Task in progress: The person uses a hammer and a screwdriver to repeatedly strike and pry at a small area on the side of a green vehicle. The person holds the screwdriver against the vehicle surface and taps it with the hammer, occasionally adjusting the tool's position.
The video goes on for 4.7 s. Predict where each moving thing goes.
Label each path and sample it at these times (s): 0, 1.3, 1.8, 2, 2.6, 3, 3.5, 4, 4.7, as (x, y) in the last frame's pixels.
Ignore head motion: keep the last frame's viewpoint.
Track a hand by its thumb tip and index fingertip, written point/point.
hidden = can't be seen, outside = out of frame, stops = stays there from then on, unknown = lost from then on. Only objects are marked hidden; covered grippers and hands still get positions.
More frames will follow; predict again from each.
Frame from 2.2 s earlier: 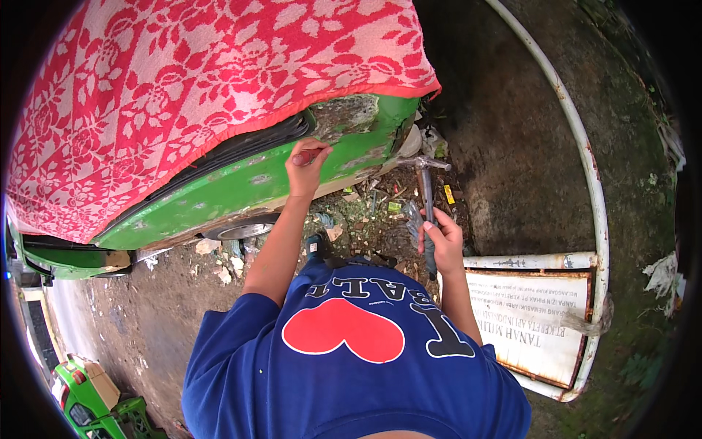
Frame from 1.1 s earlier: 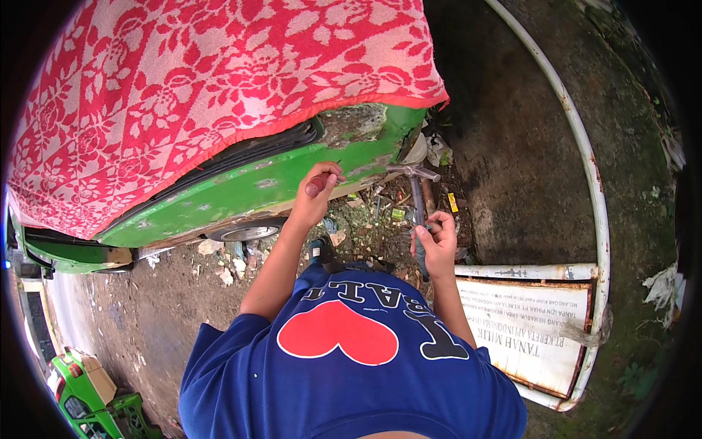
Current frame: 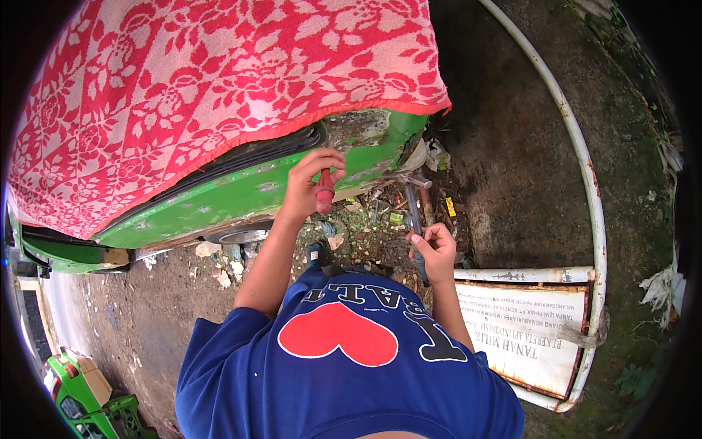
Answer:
red-handled screwdriver: (326, 183) (359, 184) (356, 183) (355, 182) (335, 185) (333, 173) (325, 175) (330, 173) (319, 177)
hammer with gray grip: (414, 213) (420, 216) (422, 214) (421, 214) (415, 214) (380, 249) (390, 282) (367, 249) (383, 248)
left hand: (342, 173)/(344, 164) (365, 173)/(365, 160) (367, 170)/(364, 158) (366, 169)/(363, 158) (350, 171)/(350, 155) (347, 165)/(346, 149) (344, 164)/(341, 150) (342, 163)/(342, 149) (340, 160)/(336, 155)
right hand: (414, 237)/(426, 239) (420, 240)/(429, 228) (421, 237)/(430, 226) (421, 238)/(429, 226) (414, 239)/(422, 220) (389, 265)/(390, 244) (388, 274)/(389, 256) (379, 265)/(377, 247) (389, 262)/(392, 244)

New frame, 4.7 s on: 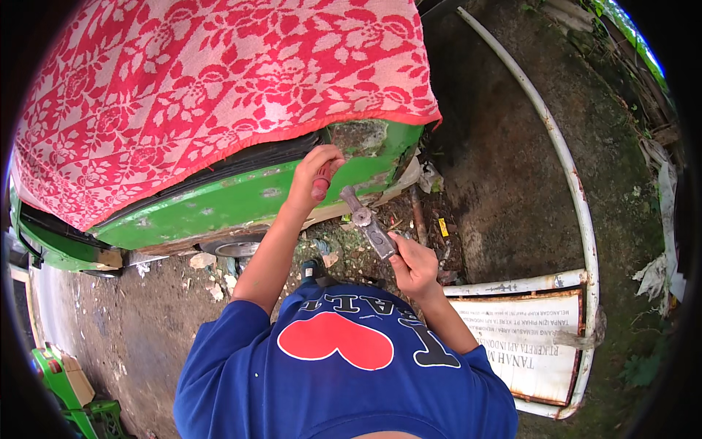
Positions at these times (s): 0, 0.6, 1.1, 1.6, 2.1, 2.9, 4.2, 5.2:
hammer with gray grip: (381, 238) (379, 234) (383, 230) (377, 233) (362, 261) (366, 247) (366, 240) (354, 241)
right hand: (387, 252)/(389, 234) (387, 251)/(389, 231) (388, 249)/(392, 230) (386, 252)/(390, 232) (385, 264)/(369, 254) (380, 260)/(375, 246) (381, 254)/(375, 240) (381, 261)/(360, 249)

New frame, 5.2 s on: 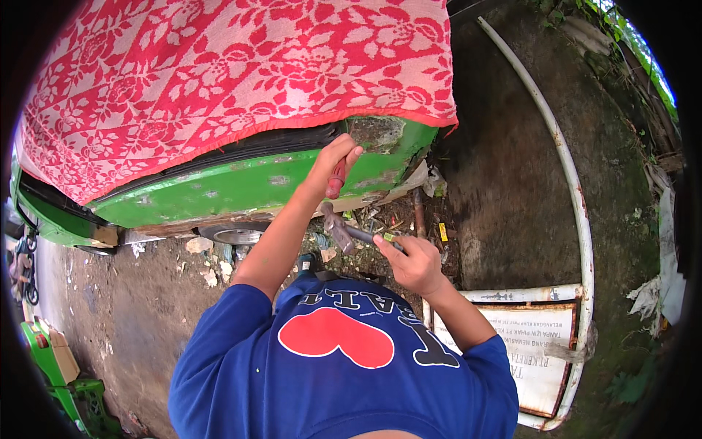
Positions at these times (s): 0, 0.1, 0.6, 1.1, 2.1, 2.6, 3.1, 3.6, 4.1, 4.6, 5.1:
red-handled screwdriver: (338, 176) (339, 176) (344, 176) (340, 178) (343, 185) (357, 178) (358, 168) (357, 166) (357, 167) (359, 161) (349, 169)
hammer with gray grip: (365, 237) (363, 268) (377, 239) (462, 214) (427, 230) (383, 258) (377, 242) (379, 248) (417, 253) (403, 282) (403, 246)
left hand: (362, 149)/(354, 154) (363, 150)/(354, 155) (365, 149)/(355, 153) (365, 152)/(353, 157) (366, 165)/(353, 163) (376, 155)/(362, 157) (374, 149)/(362, 151) (373, 145)/(359, 148) (376, 147)/(361, 151) (375, 139)/(359, 145) (367, 147)/(353, 154)
right hand: (389, 259)/(372, 245) (388, 263)/(375, 249) (391, 249)/(394, 235) (451, 234)/(457, 205) (400, 254)/(409, 254) (377, 272)/(388, 266) (371, 259)/(384, 254) (370, 260)/(383, 254) (391, 257)/(395, 255) (378, 266)/(388, 260) (387, 262)/(396, 254)

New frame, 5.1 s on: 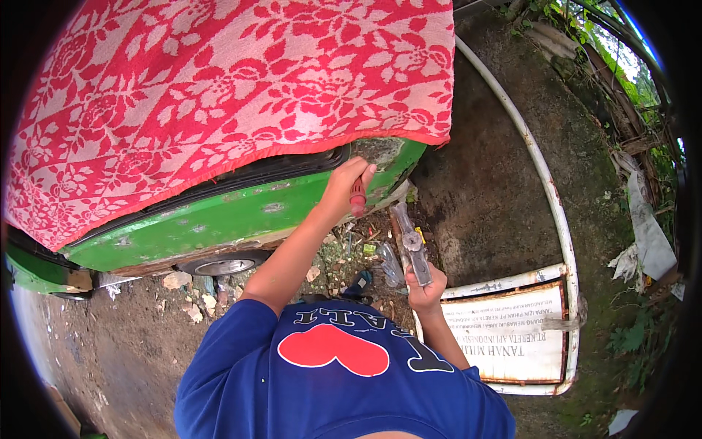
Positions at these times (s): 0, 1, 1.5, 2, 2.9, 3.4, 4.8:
red-handled screwdriver: (358, 190) (356, 199) (362, 198) (378, 191) (372, 193) (378, 189) (383, 188)
hammer with gray grip: (417, 257) (420, 253) (420, 251) (401, 257) (416, 262) (403, 257) (410, 266)
left hand: (375, 168)/(360, 175) (379, 173)/(368, 178) (385, 173)/(372, 176) (396, 171)/(382, 172) (393, 169)/(379, 172) (395, 165)/(382, 169) (403, 163)/(388, 169)

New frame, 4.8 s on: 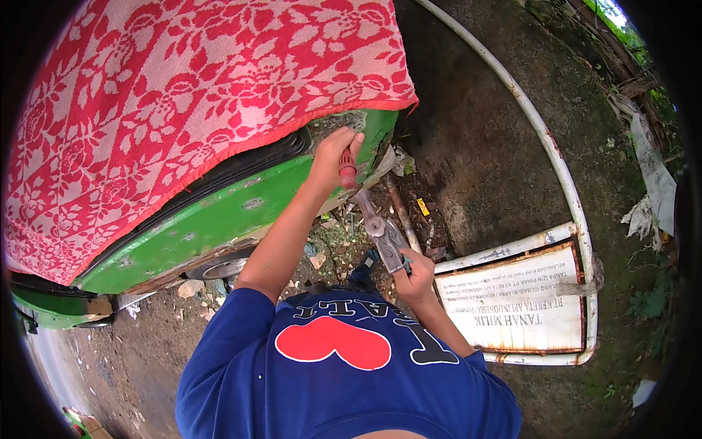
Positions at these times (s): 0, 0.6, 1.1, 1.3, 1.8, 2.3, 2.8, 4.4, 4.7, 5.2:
red-handled screwdriver: (347, 165) (336, 177) (347, 177) (343, 176) (328, 152) (334, 145) (328, 151) (394, 176) (406, 170) (380, 170)
hammer with gray grip: (388, 244) (407, 232) (423, 228) (425, 226) (422, 213) (372, 204) (379, 212) (461, 216) (466, 212) (461, 203)
left hand: (364, 135)/(348, 144) (357, 147)/(342, 156) (369, 151)/(358, 159) (367, 148)/(356, 156) (354, 128)/(344, 143) (358, 123)/(347, 138) (355, 130)/(345, 145) (392, 169)/(412, 157) (398, 169)/(414, 160) (378, 177)/(390, 165)
right hand: (384, 262)/(392, 252) (398, 254)/(400, 249) (415, 251)/(414, 250) (418, 247)/(417, 247) (416, 234)/(414, 234) (383, 231)/(393, 222) (387, 235)/(392, 225) (450, 235)/(439, 241) (458, 233)/(449, 239) (452, 224)/(443, 230)

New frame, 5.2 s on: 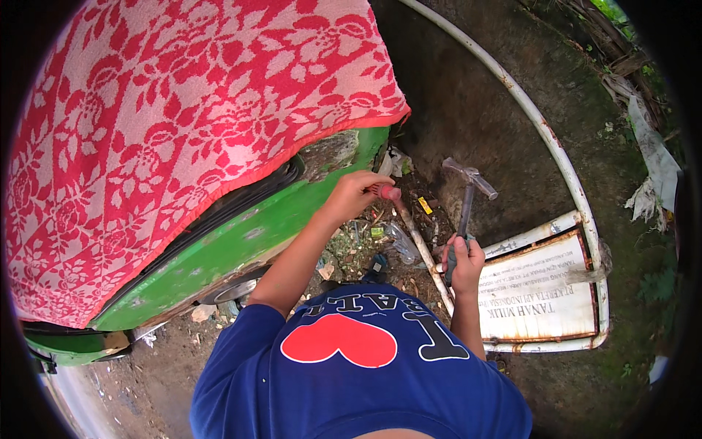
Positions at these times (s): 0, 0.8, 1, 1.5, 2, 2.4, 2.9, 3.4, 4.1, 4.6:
red-handled screwdriver: (380, 190) (398, 188) (398, 185) (400, 184) (402, 184) (401, 183) (402, 186) (402, 180) (400, 176) (407, 183)
hammer with gray grip: (465, 215) (464, 232) (464, 225) (463, 219) (465, 220) (466, 223) (467, 225) (472, 253) (452, 239) (463, 245)
left hand: (378, 197)/(389, 183) (406, 196)/(393, 188) (413, 190)/(393, 183) (414, 186)/(395, 181) (414, 186)/(396, 180) (415, 184)/(396, 180) (411, 185)/(395, 182) (410, 177)/(397, 177) (409, 172)/(394, 174) (407, 183)/(402, 178)
right hand: (457, 238)/(449, 244) (458, 256)/(449, 262) (461, 248)/(454, 256) (462, 240)/(455, 248) (463, 240)/(455, 248) (465, 242)/(458, 251) (466, 245)/(458, 252) (464, 266)/(452, 266) (448, 251)/(438, 256) (458, 255)/(442, 260)

